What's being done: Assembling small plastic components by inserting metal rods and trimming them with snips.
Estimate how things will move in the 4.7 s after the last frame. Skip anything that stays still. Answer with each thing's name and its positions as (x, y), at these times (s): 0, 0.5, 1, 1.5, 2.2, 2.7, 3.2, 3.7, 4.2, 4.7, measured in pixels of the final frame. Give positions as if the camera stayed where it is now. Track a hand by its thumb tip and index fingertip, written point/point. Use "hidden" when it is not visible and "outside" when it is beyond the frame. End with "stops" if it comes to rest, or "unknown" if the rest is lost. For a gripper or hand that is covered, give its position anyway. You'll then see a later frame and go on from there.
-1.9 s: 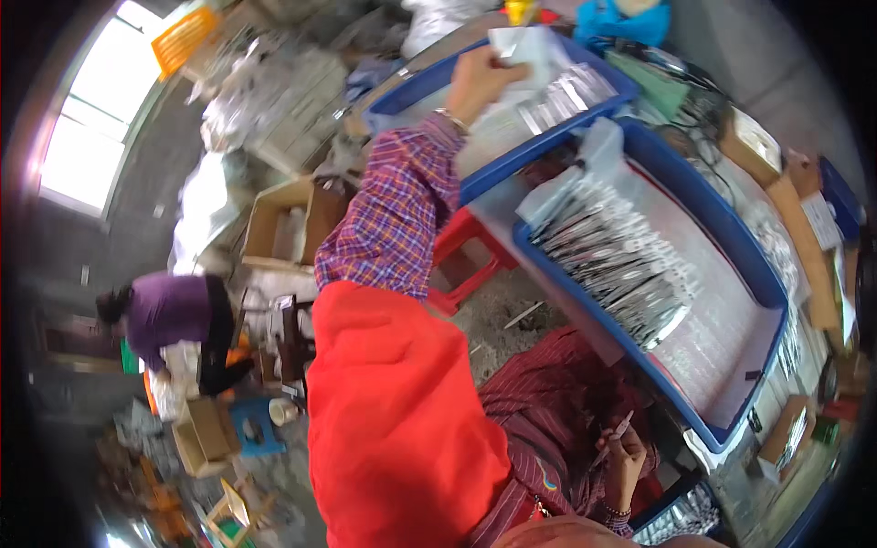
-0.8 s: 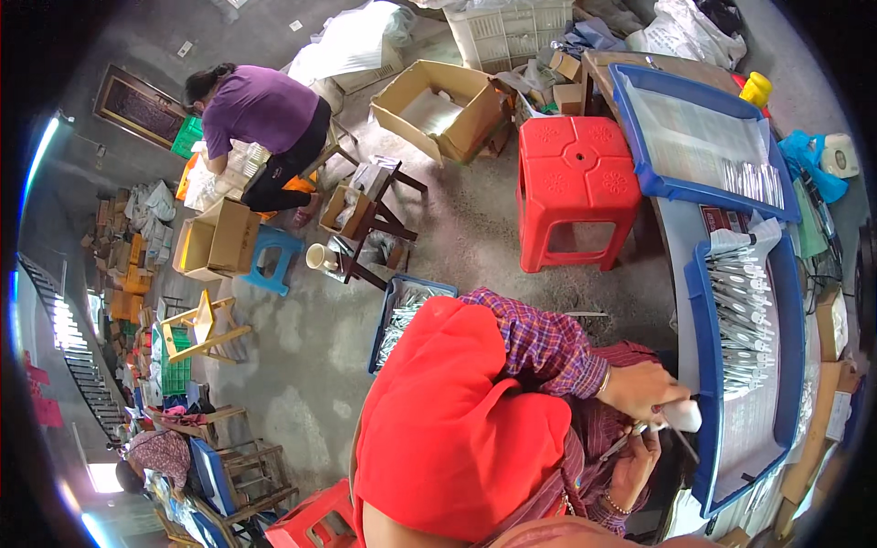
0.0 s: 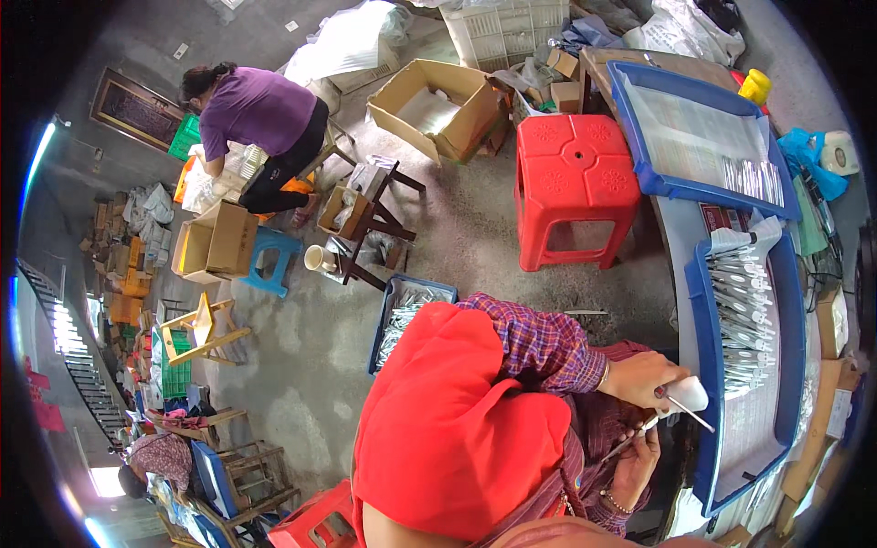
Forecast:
white foam pad: (688, 395) (687, 395) (681, 409) (670, 417) (702, 340) (696, 271) (693, 284) (691, 295) (693, 279) (686, 246)
red-handled screwdriver: (682, 408) (681, 408) (675, 425) (667, 434) (695, 354) (695, 278) (688, 293) (687, 303) (693, 277) (687, 247)
left hand: (662, 411)/(682, 383) (664, 411)/(685, 387) (657, 420)/(676, 397) (647, 426)/(671, 403) (678, 364)/(701, 334) (676, 298)/(688, 259) (671, 309)/(684, 272) (667, 318)/(681, 282) (676, 305)/(690, 264) (671, 273)/(680, 231)
right hand: (640, 431)/(647, 416) (654, 430)/(649, 422) (654, 431)/(645, 435) (634, 429)/(635, 421) (629, 433)/(630, 420) (630, 434)/(628, 424) (628, 435)/(627, 424) stops

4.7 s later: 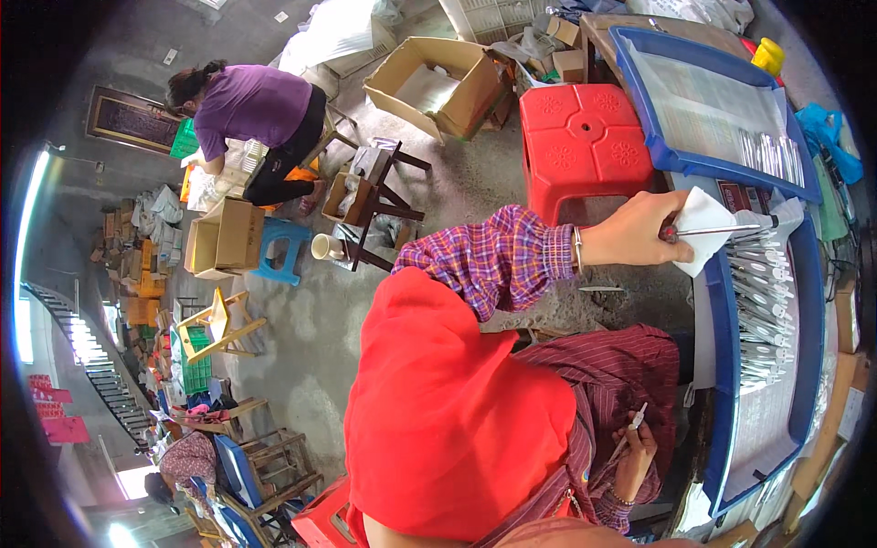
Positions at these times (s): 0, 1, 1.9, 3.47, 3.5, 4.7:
white foam pad: (703, 230) (704, 237) (699, 61) (702, 84) stops
red-handled screwdriver: (704, 232) (705, 239) (704, 60) (677, 398) (676, 398) (687, 399)
metal drawing compass with white plastic top: (633, 425) (634, 425) (623, 434) (660, 414) (660, 414) (668, 429)
left hand: (687, 260)/(697, 213) (688, 267)/(695, 223) (709, 86)/(695, 59) (648, 410)/(656, 402) (648, 410)/(656, 402) (650, 425)/(668, 406)
right hand: (633, 425)/(633, 413) (634, 426)/(634, 414) (621, 437)/(622, 424) (659, 415)/(667, 404) (659, 414)/(667, 404) (666, 428)/(668, 418)

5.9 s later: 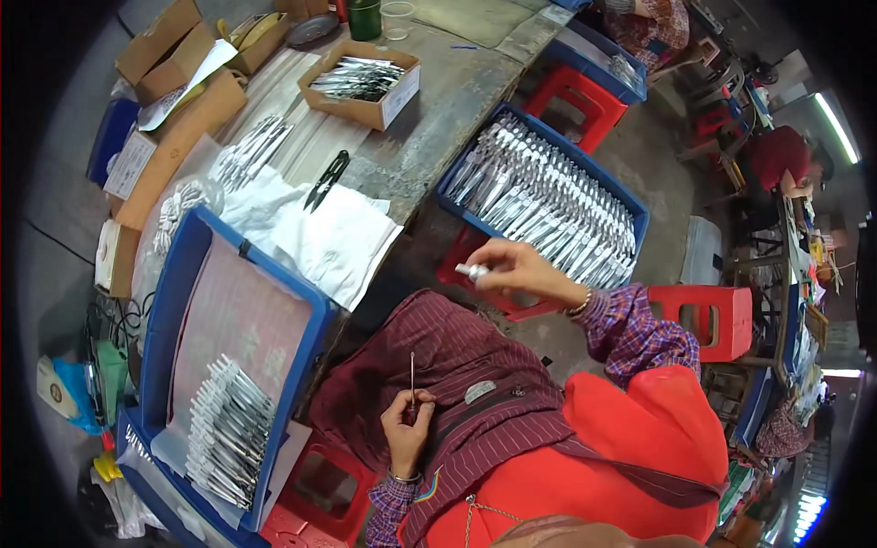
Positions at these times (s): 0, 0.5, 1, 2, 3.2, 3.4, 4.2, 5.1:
red-handled screwdriver: (412, 388) (413, 378) (412, 376) (420, 367) (416, 369) (416, 370) (404, 369) (394, 352)
metal drawing compass with white plastic top: (480, 271) (516, 130) (497, 135) hidden hidden hidden hidden hidden
metal drawing compass with white plastic top: hidden hidden hidden hidden (249, 158) (251, 156) (384, 213) (436, 345)
left hand: (428, 401)/(427, 399) (430, 393)/(429, 389) (429, 391)/(427, 387) (437, 384)/(434, 380) (434, 382)/(434, 377) (435, 384)/(434, 377) (425, 388)/(426, 386) (419, 378)/(420, 376)
right hand: (479, 282)/(469, 267) (528, 134)/(523, 124) (521, 144)/(511, 135) (484, 217)/(473, 219) (265, 157)/(246, 155) (265, 154)/(247, 153) (390, 225)/(377, 213) (440, 359)/(432, 347)

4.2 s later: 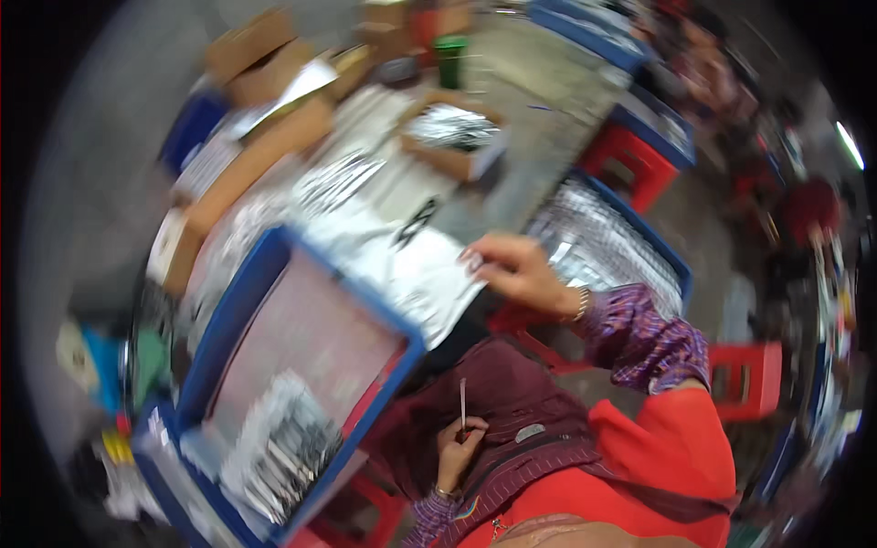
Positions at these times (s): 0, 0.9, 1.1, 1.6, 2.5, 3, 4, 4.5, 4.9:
red-handled screwdriver: (463, 410) (458, 392) (464, 397) (458, 401) (469, 413) (475, 403) (454, 384) (462, 380) (461, 376)
metal drawing compass with white plastic top: (476, 262) (498, 388) (497, 388) (496, 389) (505, 383) (503, 405) (482, 345) (487, 342) (487, 340)
left hand: (481, 428)/(483, 426) (479, 418)/(481, 417) (483, 417)/(486, 417) (479, 421)/(480, 420) (484, 432)/(484, 424) (491, 422)/(491, 423) (472, 410)/(475, 401) (479, 404)/(476, 395) (481, 401)/(476, 392)
right hand: (480, 273)/(469, 261) (501, 401)/(493, 390) unknown

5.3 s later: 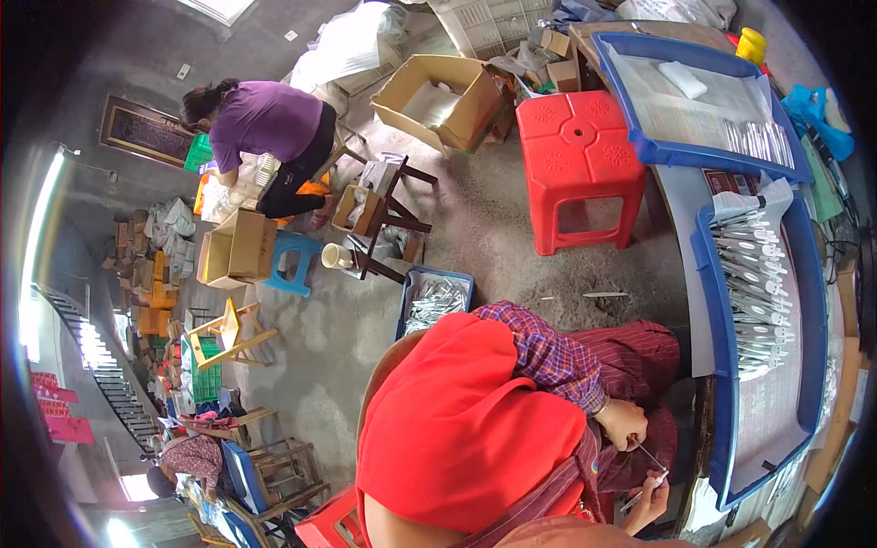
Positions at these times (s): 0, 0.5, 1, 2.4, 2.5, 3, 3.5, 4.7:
red-handled screwdriver: (647, 453) (645, 454) (644, 453) hidden hidden hidden (620, 473) (612, 438)
metal drawing compass with white plastic top: (648, 489) (646, 490) (646, 489) hidden hidden (638, 481) (678, 538) (658, 507)
left hand: (619, 449)/(626, 448) (617, 450)/(623, 449) (617, 449)/(622, 449) outside outside outside (601, 474)/(595, 478) (597, 437)/(598, 439)
right hand: (653, 476)/(653, 473) (652, 478)/(652, 474) (652, 478)/(651, 474) (648, 472)/(653, 467) (649, 479)/(653, 474) (634, 478)/(639, 473) (672, 531)/(685, 527) (643, 527)/(659, 498)

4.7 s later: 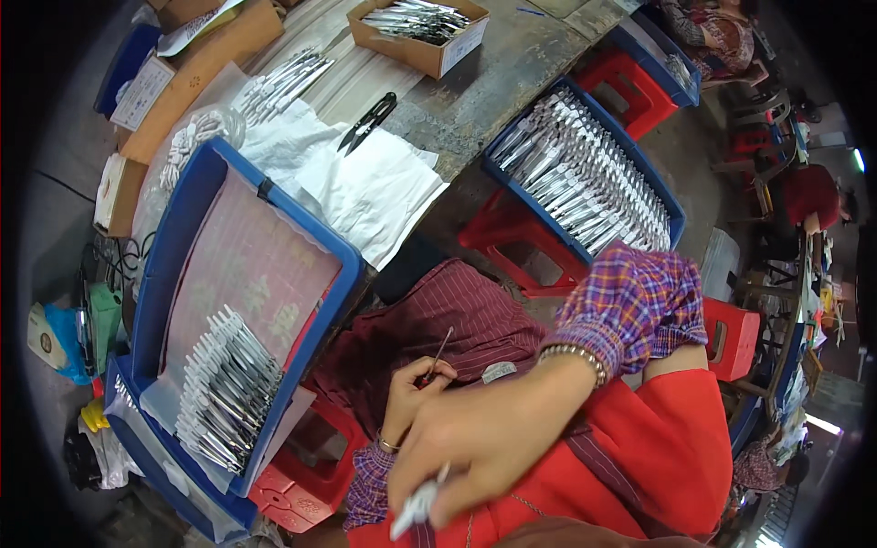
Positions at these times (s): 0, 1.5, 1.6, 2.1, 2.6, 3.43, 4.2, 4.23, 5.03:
red-handled screwdriver: (438, 356) (443, 333) (443, 333) (422, 326) (413, 326) (415, 327) (435, 338) (439, 339) (427, 369)
metal drawing compass with white plastic top: (418, 504) hidden (466, 339) (462, 278) (471, 294) (463, 268) (456, 226) (459, 225) (468, 303)
left hand: (448, 377)/(449, 373) (458, 356)/(457, 360) (460, 356)/(457, 359) (442, 348)/(444, 345) (438, 351)/(438, 345) (440, 350)/(434, 346) (442, 355)/(439, 342) (444, 355)/(442, 340) (428, 399)/(419, 370)

